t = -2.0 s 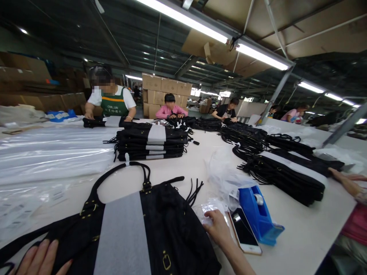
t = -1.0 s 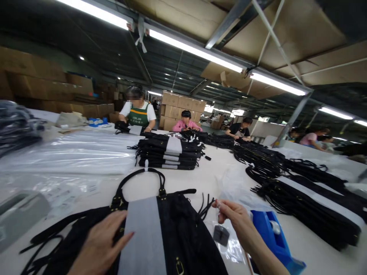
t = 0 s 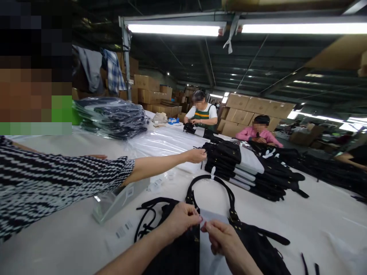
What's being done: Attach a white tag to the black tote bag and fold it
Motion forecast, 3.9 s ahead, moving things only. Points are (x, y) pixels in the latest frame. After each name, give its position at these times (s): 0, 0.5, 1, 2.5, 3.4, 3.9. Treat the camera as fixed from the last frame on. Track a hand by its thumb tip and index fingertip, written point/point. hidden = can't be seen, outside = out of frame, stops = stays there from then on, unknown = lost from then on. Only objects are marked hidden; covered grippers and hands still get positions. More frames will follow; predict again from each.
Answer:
white hang tag: (211, 264) (213, 248) (207, 250) (193, 220) (185, 212) (179, 207)
left hand: (201, 218)/(200, 221) (185, 205)/(187, 204) (186, 204)/(189, 202) (181, 201)/(183, 200) (189, 240)/(196, 234) (179, 216)/(181, 222)
right hand: (205, 222)/(202, 232) (197, 208)/(198, 217) (193, 203)/(194, 213) (187, 210)/(189, 213) (185, 208)/(185, 211) (195, 211)/(195, 210)

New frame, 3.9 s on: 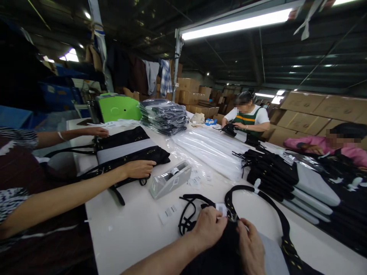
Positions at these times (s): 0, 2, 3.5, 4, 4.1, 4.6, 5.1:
white hang tag: (221, 209) (219, 240) (220, 234) (220, 233) (219, 236) (228, 238) (228, 240)
left hand: (223, 219)/(224, 225) (197, 264)/(196, 274) (222, 213)/(229, 213) (221, 215)/(223, 211) (221, 213)/(224, 211) (222, 209)/(224, 207) (220, 213)/(223, 214)

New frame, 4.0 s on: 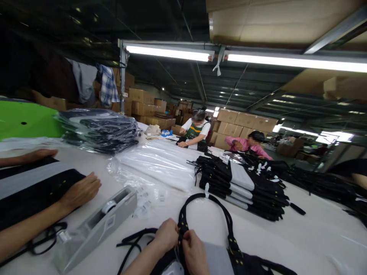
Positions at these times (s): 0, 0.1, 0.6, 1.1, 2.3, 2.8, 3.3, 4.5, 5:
white hang tag: (173, 270) outside (181, 272) outside (181, 274) outside stops
left hand: (173, 242)/(176, 236) (174, 240)/(177, 236) (175, 234)/(176, 230) (172, 241)/(174, 243) (180, 229)/(182, 229) (179, 233)/(179, 233) (179, 234)/(179, 236) (183, 240)/(184, 242) (183, 240)/(184, 244)
right hand: (187, 240)/(182, 240) (187, 240)/(183, 239) (187, 240)/(182, 239) (187, 238)/(183, 240) (207, 249)/(199, 245) outside/(191, 263) (196, 269)/outside (190, 237)/(190, 242) (188, 239)/(189, 245)

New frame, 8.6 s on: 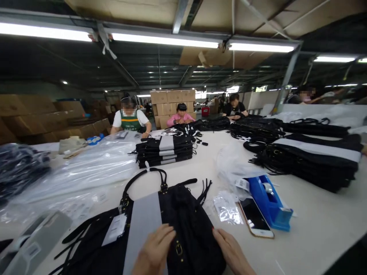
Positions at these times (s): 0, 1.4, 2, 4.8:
black tote bag with white paper band: (146, 235) (166, 220) (161, 224) (142, 263)
left hand: (173, 239)/(186, 228) (191, 228)/(197, 229) (195, 231)/(202, 234) unknown

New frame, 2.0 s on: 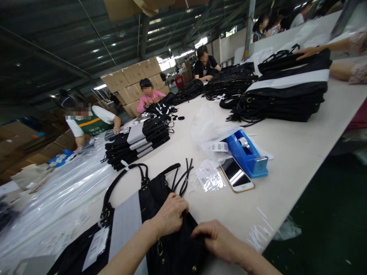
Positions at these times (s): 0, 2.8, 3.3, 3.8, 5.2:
black tote bag with white paper band: (127, 237) (136, 266) (137, 274) outside outside
right hand: (206, 245)/(189, 240) (151, 198)/(151, 182) (183, 222)/(179, 209) (171, 240)/(163, 215) unknown

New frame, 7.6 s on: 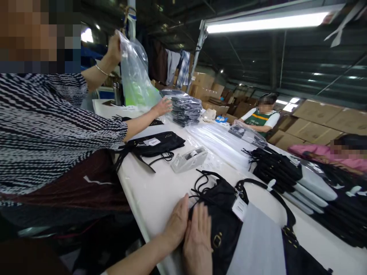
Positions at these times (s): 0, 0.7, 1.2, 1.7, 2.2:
black tote bag with white paper band: (259, 246) (260, 237) (259, 240) (255, 250) (255, 250)
left hand: (187, 211)/(190, 197) (230, 193)/(221, 187) unknown
right hand: (197, 222)/(204, 203) (187, 225)/(189, 213) (185, 223)/(191, 210) (183, 217)/(195, 206) (186, 222)/(187, 209)

